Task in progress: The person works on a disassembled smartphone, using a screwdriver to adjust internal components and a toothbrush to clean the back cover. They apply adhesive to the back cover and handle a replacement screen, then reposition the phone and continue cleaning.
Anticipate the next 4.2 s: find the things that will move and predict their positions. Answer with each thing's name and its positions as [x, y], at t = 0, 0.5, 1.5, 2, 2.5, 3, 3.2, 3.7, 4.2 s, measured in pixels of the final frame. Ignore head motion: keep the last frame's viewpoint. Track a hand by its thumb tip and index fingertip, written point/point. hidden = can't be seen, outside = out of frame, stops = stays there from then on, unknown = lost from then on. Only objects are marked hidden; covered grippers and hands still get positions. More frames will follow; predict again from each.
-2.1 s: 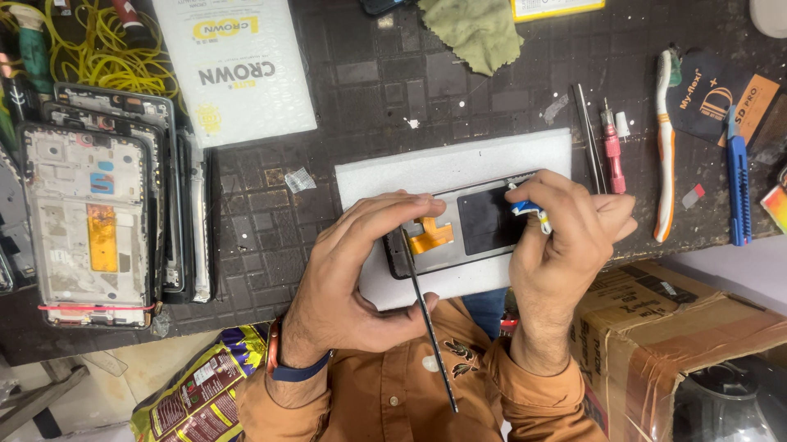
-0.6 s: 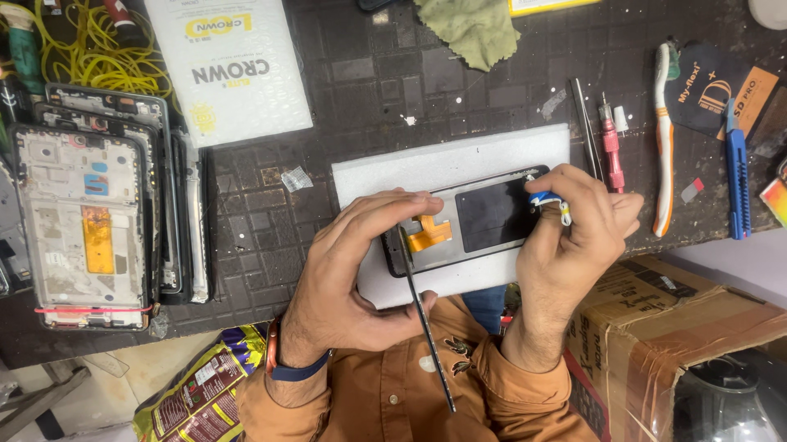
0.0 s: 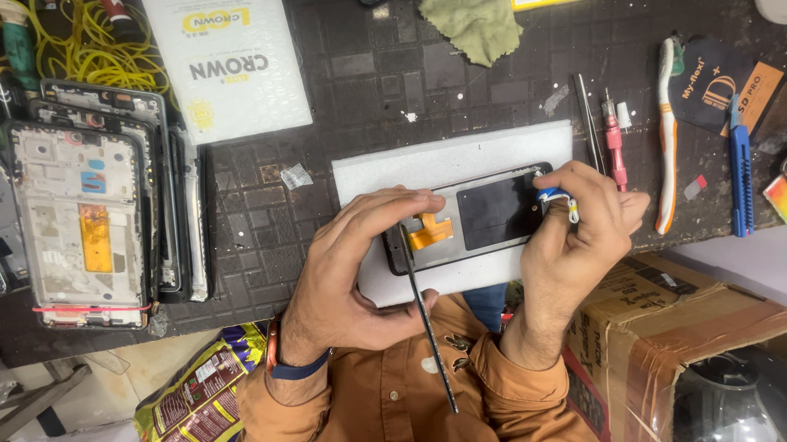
blue and white glue tube: [556, 196] [592, 199] [562, 182] [565, 179] [564, 180] [567, 180] [570, 179] [589, 206] [611, 198]
replacement phone screen: [427, 319] [424, 314] [414, 313] [412, 312] [410, 312] stops
right hand: [559, 205]/[536, 189] [586, 187]/[586, 183] [552, 164]/[551, 175] [554, 162]/[553, 174] [556, 164]/[554, 174] [564, 164]/[558, 174] [569, 171]/[561, 177] [586, 200]/[593, 189] [598, 187]/[604, 186]

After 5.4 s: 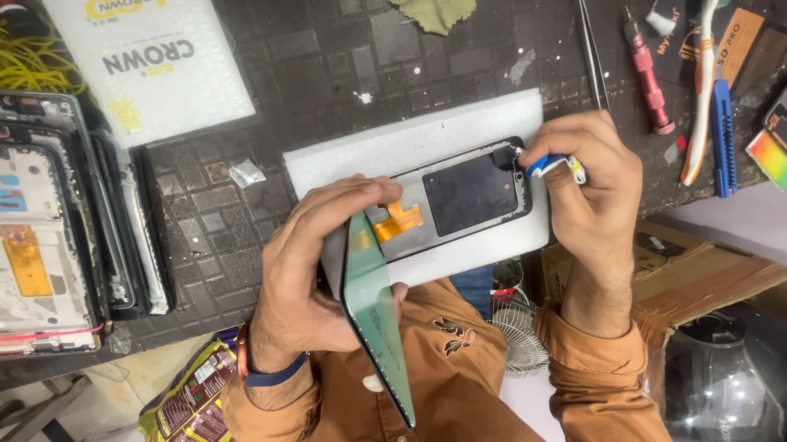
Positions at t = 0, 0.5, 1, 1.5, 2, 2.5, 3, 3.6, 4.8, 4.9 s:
blue and white glue tube: [552, 163] [551, 158] [548, 161] [551, 159] [557, 154] [558, 158] [558, 163] [558, 170] [502, 301] [457, 309]
right hand: [537, 153]/[527, 158] [525, 149]/[528, 153] [527, 148]/[527, 154] [530, 145]/[532, 151] [538, 141]/[536, 150] [542, 143]/[537, 153] [542, 148]/[537, 157] [541, 153]/[537, 161] [497, 287]/[487, 279] [459, 299]/[442, 289]

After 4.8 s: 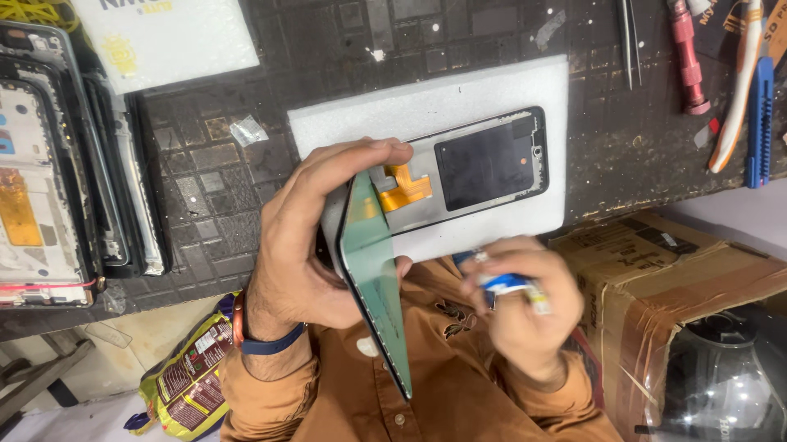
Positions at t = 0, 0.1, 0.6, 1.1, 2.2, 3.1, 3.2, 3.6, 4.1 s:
blue and white glue tube: [512, 285] [463, 290] [440, 268] [438, 262] [442, 260] [455, 259] [456, 258] [460, 255] [465, 254]
open phone body with orange flex cable: [443, 174] [444, 174] [441, 167] [437, 155] [437, 159] [439, 165] stops
right hand: [507, 269]/[498, 261] [465, 279]/[448, 267] [439, 259]/[424, 253] [433, 252]/[422, 246] [438, 248]/[427, 245] [450, 247]/[437, 247] [449, 245]/[438, 246] [453, 242]/[442, 245] [462, 244]/[449, 247]

